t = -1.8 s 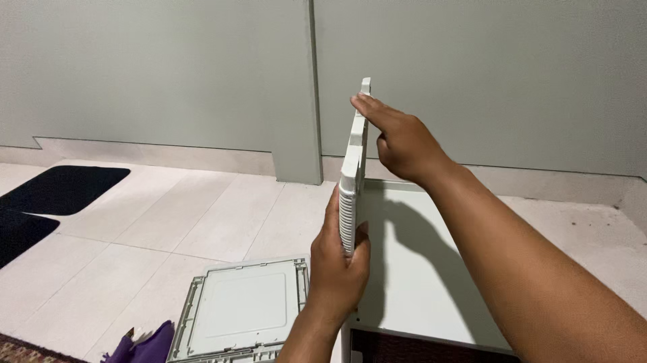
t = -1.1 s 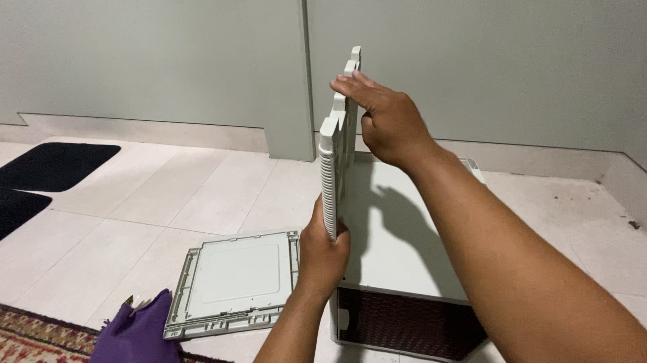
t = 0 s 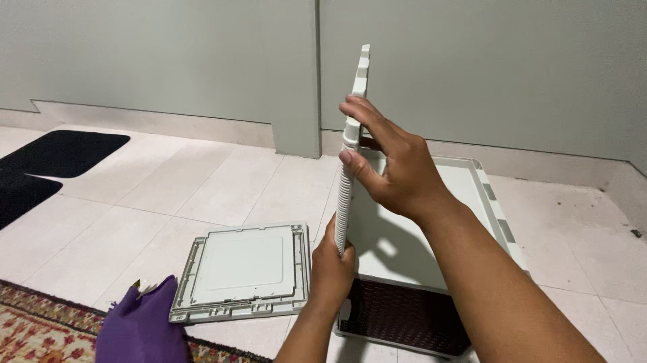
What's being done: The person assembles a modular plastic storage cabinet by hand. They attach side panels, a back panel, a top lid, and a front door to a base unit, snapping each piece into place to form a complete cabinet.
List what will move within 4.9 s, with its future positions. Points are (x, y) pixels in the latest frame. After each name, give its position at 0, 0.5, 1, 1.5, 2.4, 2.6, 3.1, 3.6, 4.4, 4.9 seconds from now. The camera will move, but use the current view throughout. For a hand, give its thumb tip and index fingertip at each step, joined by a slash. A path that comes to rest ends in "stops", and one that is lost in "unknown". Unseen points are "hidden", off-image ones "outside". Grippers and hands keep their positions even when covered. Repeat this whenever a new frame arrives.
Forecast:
smooth light grey plastic panel: (245, 262) (245, 262) (245, 262) (245, 262) (240, 244) (229, 234) (177, 200) (197, 168) (609, 213) (630, 275)
left hand: (350, 248)/(341, 211) (334, 247)/(318, 220) (225, 257)/(231, 242) (203, 274)/(202, 266) (196, 272)/(189, 265) (174, 275)/(167, 266) (105, 261)/(100, 247) (93, 249)/(83, 220) (436, 242)/(422, 214) (428, 241)/(436, 219)
right hand: (340, 154)/(343, 106) (346, 145)/(354, 96) (287, 244)/(289, 224) (303, 258)/(309, 253) (301, 263)/(300, 250) (296, 253)/(295, 239) (279, 219)/(278, 199) (370, 215)/(372, 179) outside outside

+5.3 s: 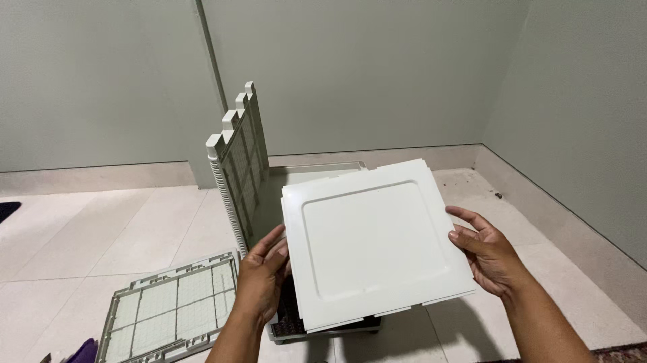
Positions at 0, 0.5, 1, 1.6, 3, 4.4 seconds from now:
smooth light grey plastic panel: (374, 242) (371, 240) (373, 223) (404, 196) (384, 224) (372, 181)
left hand: (284, 249)/(282, 228) (285, 241)/(283, 227) (312, 252)/(311, 241) (307, 245)/(326, 241) (307, 263)/(315, 257) (337, 209)/(337, 208)
right hand: (451, 233)/(450, 213) (448, 230)/(449, 208) (497, 190)/(497, 182) (463, 209)/(465, 198) (460, 242)/(464, 230) (355, 247)/(347, 223)

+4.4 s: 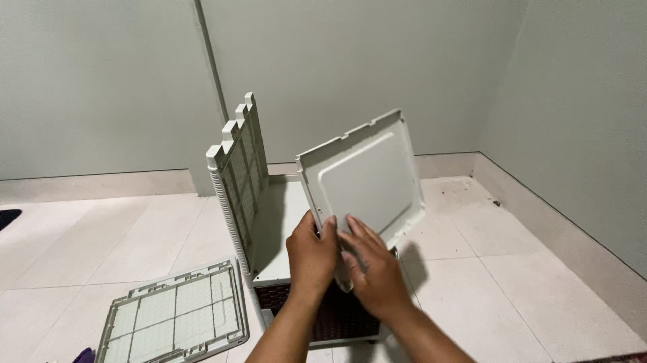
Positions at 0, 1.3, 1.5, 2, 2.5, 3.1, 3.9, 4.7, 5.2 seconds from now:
smooth light grey plastic panel: (366, 190) (335, 115) (332, 120) (322, 124) (319, 123) (318, 125) stops
left hand: (331, 217)/(331, 216) (326, 189)/(311, 171) (332, 187)/(309, 167) (329, 183)/(305, 167) (322, 182)/(300, 168) (319, 182)/(298, 168) (315, 178)/(296, 167) (318, 180)/(298, 169) (314, 180)/(303, 170)
right hand: (349, 256)/(341, 231) (354, 83)/(355, 82) (351, 86)/(353, 86) (341, 84)/(343, 85) (334, 80)/(337, 83) (334, 83)/(338, 87) (379, 90)/(397, 81) (365, 127)/(367, 134) (362, 128)/(362, 134)

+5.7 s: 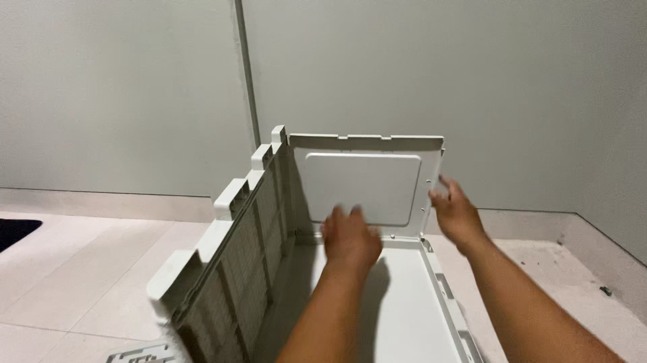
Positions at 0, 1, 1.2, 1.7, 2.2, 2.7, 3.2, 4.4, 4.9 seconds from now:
left hand: (372, 230)/(354, 210) (277, 154)/(263, 140) (275, 159)/(287, 146) (266, 158)/(278, 154) (271, 154)/(283, 159) (280, 156)/(292, 161) (284, 153)/(290, 160) (279, 151)/(292, 159) (272, 149)/(287, 156)
right hand: (431, 193)/(443, 181) (419, 208)/(430, 201) (416, 223)/(428, 209) (419, 227)/(429, 205) (423, 227)/(423, 236) (356, 152)/(359, 118) (340, 160)/(316, 135) (392, 172)/(391, 130) (446, 174)/(436, 136)

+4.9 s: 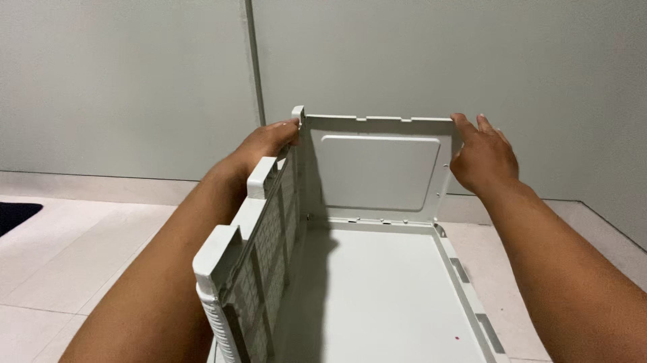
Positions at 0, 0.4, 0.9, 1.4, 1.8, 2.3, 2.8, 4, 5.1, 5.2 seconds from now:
left hand: (296, 127)/(309, 135) (287, 117)/(283, 114) (232, 179)/(263, 157) (258, 232)/(313, 234) (265, 225)/(299, 259) (263, 222)/(275, 170) outside/(152, 346) outside outside outside
right hand: (466, 157)/(458, 118) (449, 157)/(474, 116) (455, 163)/(475, 126) (353, 127)/(346, 97) (356, 139)/(339, 112) (340, 214)/(348, 165) outside/(389, 312) outside (254, 358)/(269, 348) (244, 351)/(265, 336)

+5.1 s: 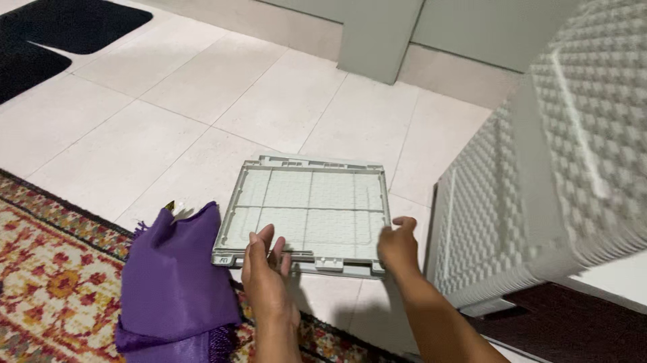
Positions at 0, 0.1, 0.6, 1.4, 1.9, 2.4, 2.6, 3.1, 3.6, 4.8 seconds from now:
woven-texture grey plastic side panel: (306, 210) (307, 210) (287, 203) hidden hidden hidden outside outside outside hidden
left hand: (250, 237)/(268, 229) (248, 241)/(263, 232) (49, 294)/(45, 265) outside/(501, 347) outside/(606, 358) outside outside/(563, 339) outside/(582, 311) (616, 347)/(556, 279) outside
right hand: (386, 229)/(397, 224) (381, 220)/(401, 212) (424, 239)/(418, 221) unknown

